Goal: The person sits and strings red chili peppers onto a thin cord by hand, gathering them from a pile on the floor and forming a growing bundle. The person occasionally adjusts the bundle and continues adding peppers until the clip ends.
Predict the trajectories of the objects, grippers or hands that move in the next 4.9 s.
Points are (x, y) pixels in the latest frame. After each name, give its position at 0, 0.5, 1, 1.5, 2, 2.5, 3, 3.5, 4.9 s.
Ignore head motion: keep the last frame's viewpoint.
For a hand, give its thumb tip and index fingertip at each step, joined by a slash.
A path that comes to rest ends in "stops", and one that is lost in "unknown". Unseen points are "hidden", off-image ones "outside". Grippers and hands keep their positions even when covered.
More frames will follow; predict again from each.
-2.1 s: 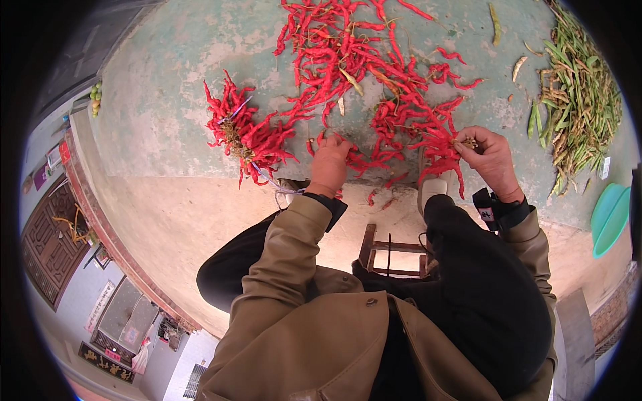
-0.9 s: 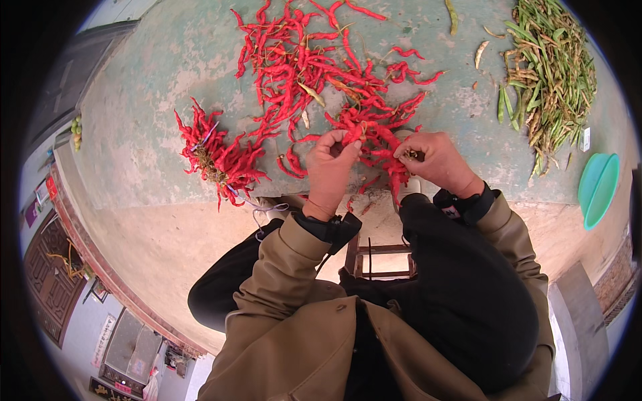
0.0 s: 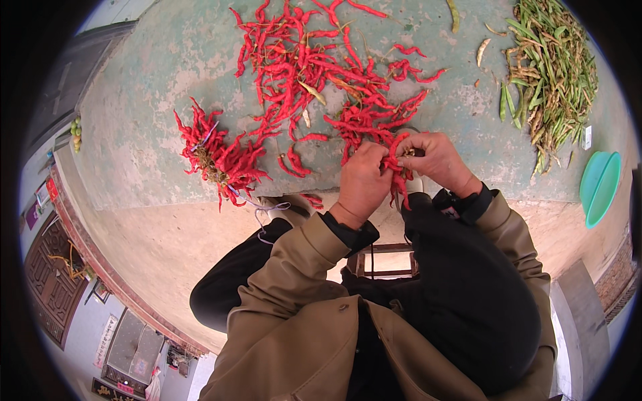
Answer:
handful of red chilies: (397, 170) (391, 166) (395, 167) (396, 164) (398, 161) (394, 153) (393, 146) (395, 152) (395, 147)
red chili pepper: (386, 160) (380, 131) (380, 120) (382, 112) (383, 121) (379, 130) hidden hidden hidden
red chili pepper: (296, 161) (296, 161) (296, 161) (296, 161) (296, 161) (296, 161) (297, 160) (381, 154) hidden
left hand: (389, 165)/(385, 154) (370, 145)/(378, 144) (384, 146)/(389, 143) (381, 135)/(386, 132) (388, 144)/(390, 141) (385, 155)/(383, 152) (294, 148)/(289, 142) (391, 147)/(390, 140) (326, 148)/(328, 142)
right hand: (399, 160)/(398, 157) (407, 156)/(406, 155) (405, 159)/(400, 151) (398, 156)/(401, 151) (400, 155)/(404, 149) (402, 152)/(405, 147) (411, 145)/(412, 142) (404, 146)/(405, 142) (411, 147)/(412, 144)

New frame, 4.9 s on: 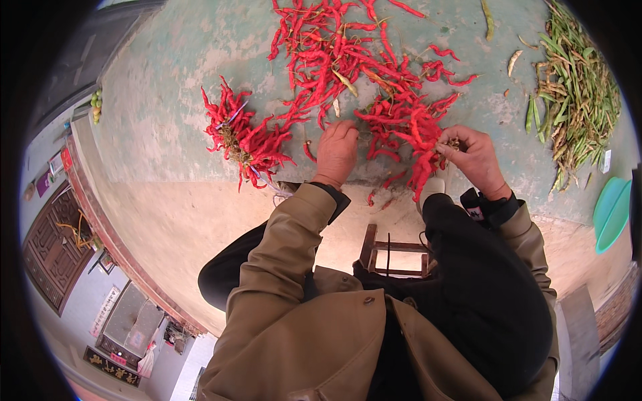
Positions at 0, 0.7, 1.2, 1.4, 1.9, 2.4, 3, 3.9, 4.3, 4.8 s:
handful of red chilies: (423, 145) (425, 145) (424, 147) (424, 146) (420, 160) (426, 165) (422, 144) (450, 244) (324, 352) (287, 353)
thin pale purple cord: (269, 183) (269, 183) (269, 183) (269, 183) (269, 183) (269, 183) (269, 183) (269, 183) (269, 183) (278, 193)
red chili pepper: (346, 125) (348, 134) (350, 129) (349, 129) (407, 149) hidden hidden hidden hidden hidden
red chili pepper: (308, 153) (308, 153) (308, 153) (308, 153) (308, 153) (308, 153) (310, 148) outside (270, 390) hidden
left hand: (353, 140)/(356, 134) (354, 140)/(344, 125) (359, 134)/(354, 126) (357, 131)/(355, 126) (419, 142)/(419, 136) (423, 146)/(423, 142) (323, 139)/(319, 134) (325, 296)/(315, 293) (287, 328)/(282, 331) (261, 351)/(257, 350)
right hand: (438, 147)/(440, 144) (442, 145)/(442, 140) (441, 145)/(441, 140) (441, 146)/(441, 143) (424, 148)/(424, 145) (430, 145)/(425, 137) (439, 140)/(439, 134) (488, 242)/(489, 236) (312, 361)/(312, 355) (255, 350)/(252, 345)

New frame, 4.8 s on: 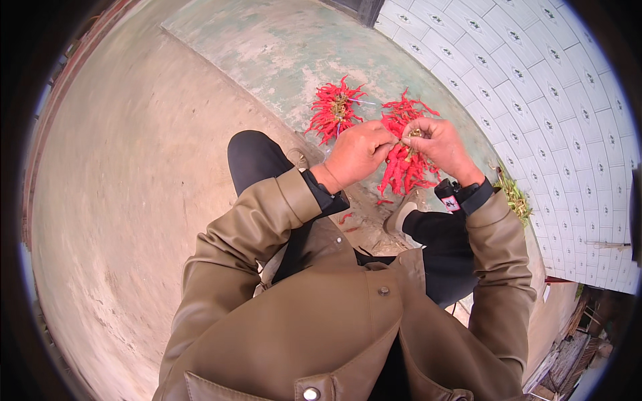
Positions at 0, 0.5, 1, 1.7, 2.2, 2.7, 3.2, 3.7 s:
strung red chili bundle: (336, 108) (336, 108) (336, 108) (336, 108) (338, 112) (337, 121) stops
handful of red chilies: (404, 162) (364, 97) (336, 142) (338, 147) (338, 153) (339, 159) (341, 153) (335, 155)
thin pale purple cord: (341, 150) (347, 156) (354, 163) (343, 166) (336, 167) (338, 174) (355, 184) (347, 167)
left hand: (394, 145)/(396, 141) (336, 144)/(332, 145) (351, 161)/(347, 166) (356, 137)/(354, 138) (344, 135)/(353, 132) (347, 148)/(348, 147) (340, 139)/(343, 138) (340, 154)/(344, 151)
right hand: (403, 137)/(402, 134) (383, 79)/(380, 80) (345, 134)/(346, 137) (337, 144)/(332, 139) (343, 145)/(343, 143) (346, 143)/(345, 141) (367, 145)/(366, 155) (360, 128)/(356, 130)

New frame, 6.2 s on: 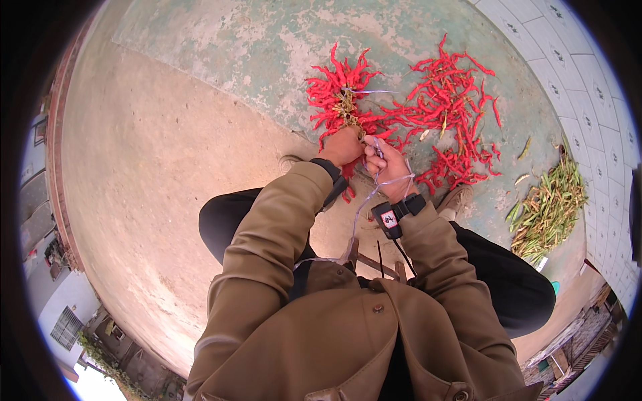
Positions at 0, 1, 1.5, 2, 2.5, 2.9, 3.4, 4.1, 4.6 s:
strung red chili bundle: (344, 105) (328, 82) (329, 81) (327, 86) stops
thin pale purple cord: (381, 184) (351, 183) (358, 148) (303, 183) stops
small handful of red chilies: hidden hidden hidden hidden hidden hidden (436, 180) (462, 194) (451, 189)
left hand: (363, 146)/(357, 139) (330, 114)/(323, 98) (329, 123)/(332, 109) (357, 143)/(357, 137) (368, 111)/(356, 101) (409, 142)/(410, 137) (436, 184)/(440, 165) (425, 162)/(416, 157) (438, 177)/(436, 174)
right hand: (383, 138)/(368, 140) (333, 162)/(332, 152) (442, 266)/(437, 250) (559, 277)/(561, 264) (504, 192)/(501, 184) (481, 184)/(477, 178) (457, 187)/(456, 180) (471, 193)/(468, 193) (459, 192)/(458, 191)

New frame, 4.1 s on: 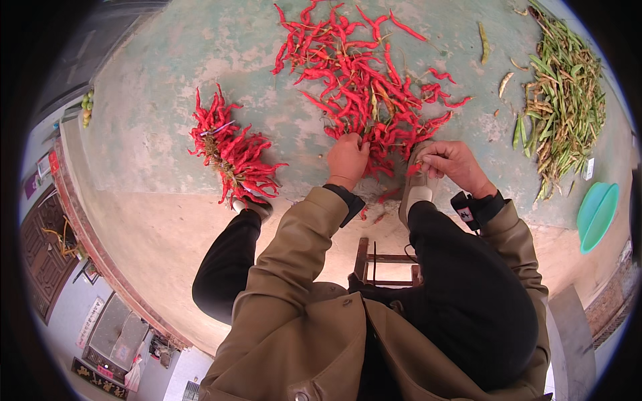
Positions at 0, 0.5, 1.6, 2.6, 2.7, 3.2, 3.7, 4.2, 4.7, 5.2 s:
small handful of red chilies: (414, 167) (398, 168) (416, 160) (395, 162) (396, 162) (401, 172) (401, 181) (401, 180) (406, 179) (407, 175)
red chili pepper: (317, 103) (317, 103) (317, 103) (317, 103) (317, 103) (317, 103) (317, 103) (317, 103) (309, 120) (399, 165)
left hand: (367, 144)/(355, 145) (373, 165)/(370, 162) (345, 139)/(326, 136) (392, 169)/(392, 150) (393, 171)/(394, 149) (396, 167)/(399, 154) (399, 173)/(401, 163) (357, 161)/(361, 152) (336, 157)/(342, 149) (410, 164)/(412, 157)
right hand: (425, 159)/(422, 160) (412, 165)/(410, 165) (431, 157)/(431, 157) (407, 163)/(409, 160) (407, 162)/(409, 159) (410, 163)/(412, 159) (409, 169)/(401, 163) (414, 168)/(417, 169) (422, 167)/(424, 166) (413, 162)/(409, 159)

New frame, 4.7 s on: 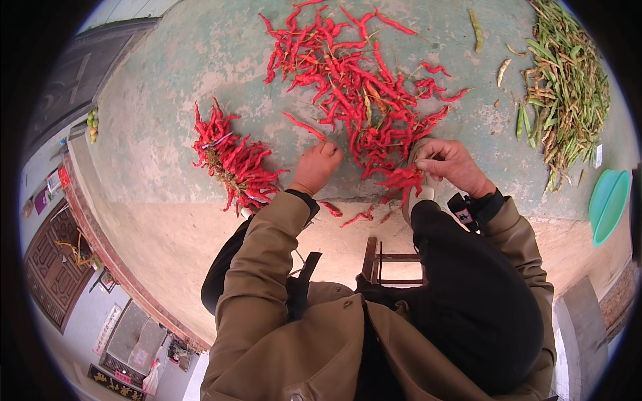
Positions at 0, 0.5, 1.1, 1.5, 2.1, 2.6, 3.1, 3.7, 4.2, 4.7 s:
small handful of red chilies: (403, 179) (404, 176) (399, 168) (400, 162) (405, 166) (427, 159) (412, 155) (404, 175) (408, 174) (419, 166)
red chili pepper: (305, 126) (392, 167) hidden hidden hidden hidden hidden hidden hidden hidden
red chili pepper: hidden hidden (323, 123) (378, 120) (401, 161) hidden hidden hidden hidden hidden
red chili pepper: hidden hidden hidden hidden hidden (361, 140) (345, 144) (395, 165) (405, 173) (425, 175)
left hand: (335, 160)/(341, 152) (406, 164)/(407, 157) (322, 126)/(318, 123) (358, 143)/(354, 137) (410, 181)/(409, 174) (366, 139)/(359, 135) (348, 145)/(351, 143) (399, 171)/(399, 151) (397, 178)/(408, 158) (404, 174)/(416, 158)
right hand: (419, 166)/(421, 165) (409, 162)/(405, 159) (421, 161)/(417, 160) (420, 157)/(418, 156) (415, 174)/(417, 173) (448, 161)/(449, 158) (427, 156)/(428, 157) (408, 168)/(412, 167) (413, 167)/(418, 166) (433, 166)/(438, 168)

